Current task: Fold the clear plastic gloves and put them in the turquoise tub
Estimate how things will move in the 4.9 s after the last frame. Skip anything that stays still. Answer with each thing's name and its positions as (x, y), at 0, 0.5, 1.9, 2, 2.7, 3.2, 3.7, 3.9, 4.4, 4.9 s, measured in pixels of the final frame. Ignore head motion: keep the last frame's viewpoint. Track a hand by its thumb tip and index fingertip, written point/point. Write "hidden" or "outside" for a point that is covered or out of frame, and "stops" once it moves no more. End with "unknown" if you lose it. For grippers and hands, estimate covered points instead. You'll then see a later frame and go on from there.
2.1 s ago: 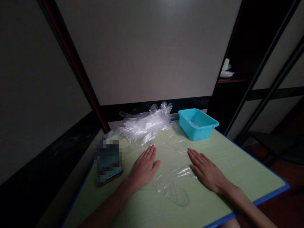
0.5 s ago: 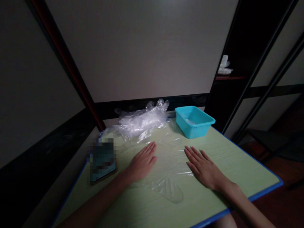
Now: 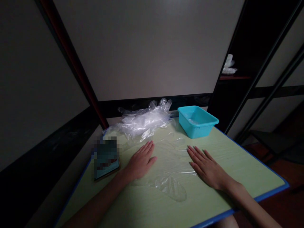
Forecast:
right hand: (192, 164)/(187, 150) (195, 164)/(191, 149) (209, 166)/(207, 148) (201, 168)/(198, 148) unknown

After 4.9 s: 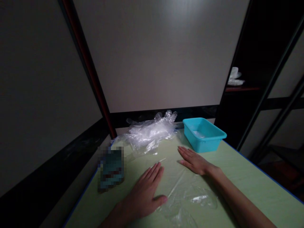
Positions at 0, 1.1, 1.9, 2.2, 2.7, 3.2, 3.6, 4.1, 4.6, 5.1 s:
clear plastic glove: (179, 184) (179, 184) (179, 184) (179, 184) (172, 186) (173, 188) (176, 185) stops
left hand: (163, 198)/(164, 168) (157, 169)/(156, 156) (158, 169)/(159, 159) (158, 168)/(159, 158) (158, 169)/(159, 159) (168, 168)/(170, 153) (177, 173)/(179, 157) (177, 172)/(180, 158) (175, 164)/(176, 153) (182, 175)/(182, 160)
right hand: (180, 163)/(177, 150) (183, 158)/(179, 148) (184, 155)/(181, 149) (184, 153)/(181, 150) (184, 164)/(178, 155) (191, 168)/(181, 162) (188, 162)/(183, 161) (186, 165)/(185, 165) stops

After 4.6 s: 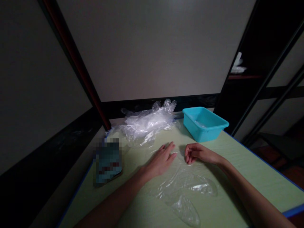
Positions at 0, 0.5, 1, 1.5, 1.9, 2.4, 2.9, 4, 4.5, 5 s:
clear plastic glove: (180, 177) (179, 179) (180, 179) (176, 176) (177, 179) (176, 173) (175, 171) (173, 168) (174, 170) (179, 174)
left hand: (175, 154)/(176, 144) (183, 165)/(182, 150) (184, 168)/(182, 151) (172, 161)/(173, 163) (161, 173)/(162, 182) (162, 171)/(163, 176) (163, 177)/(166, 163) (164, 184)/(166, 163) (161, 181)/(167, 169) (168, 190)/(174, 181)
right hand: (188, 157)/(187, 158) (188, 156)/(187, 157) (190, 158)/(188, 159) (195, 193)/(192, 194) (201, 225)/outside (196, 176)/(193, 181) (193, 168)/(188, 165) (182, 194)/(176, 170) (191, 195)/(180, 174) (209, 185)/(196, 170)

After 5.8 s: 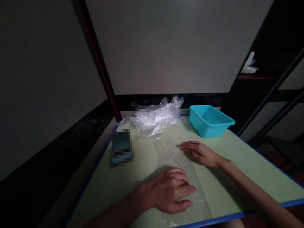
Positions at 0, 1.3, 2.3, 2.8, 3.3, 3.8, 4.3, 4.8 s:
clear plastic glove: (180, 166) (187, 165) stops
left hand: (192, 207)/(197, 195) (168, 140)/(175, 138) (174, 136)/(181, 138) (173, 134)/(182, 139) (180, 160)/(185, 146) (180, 163)/(187, 149) (177, 149)/(185, 141) (171, 134)/(186, 146)
right hand: (189, 152)/(180, 151) (198, 142)/(191, 137) (192, 138)/(191, 142) (193, 134)/(192, 143) (200, 131)/(197, 137) (197, 134)/(194, 140) (199, 133)/(196, 140) (192, 141)/(197, 154)

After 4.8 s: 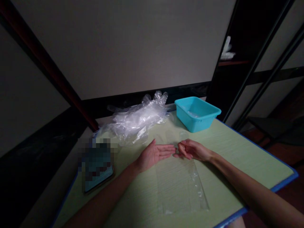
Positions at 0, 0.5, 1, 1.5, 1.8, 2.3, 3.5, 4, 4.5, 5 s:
clear plastic glove: (178, 170) (178, 170) (178, 170) (178, 170) (178, 170) (178, 170) (176, 173) (177, 154) (176, 147) (174, 147)
left hand: (156, 139)/(175, 148) (145, 131)/(165, 138) (155, 136)/(173, 148) (158, 138)/(174, 149) (157, 136)/(174, 149) (154, 135)/(172, 148) (156, 136)/(173, 149) (156, 136)/(172, 149) (163, 145)/(170, 146) (163, 144)/(170, 146)
right hand: (180, 142)/(187, 156) (191, 131)/(195, 145) (181, 143)/(187, 156) (178, 147)/(187, 160) (186, 139)/(191, 151) (215, 200)/(219, 208) (216, 207)/(208, 210) (195, 144)/(196, 148) (188, 135)/(187, 138) (185, 144)/(183, 148)

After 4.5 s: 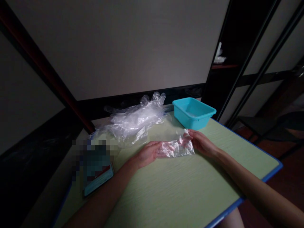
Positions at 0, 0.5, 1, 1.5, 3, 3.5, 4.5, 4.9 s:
left hand: (163, 145)/(170, 145) (163, 143)/(170, 145) (163, 144)/(171, 145) (163, 141)/(170, 143) (159, 146)/(156, 131) (157, 148)/(152, 134) (158, 144)/(156, 134) (158, 145)/(156, 135)
right hand: (187, 134)/(186, 136) (185, 142)/(183, 146) (184, 144)/(181, 143) (185, 143)/(182, 131) (184, 139)/(185, 128) (185, 141)/(186, 131) (184, 138)/(186, 129) (183, 134)/(182, 127)

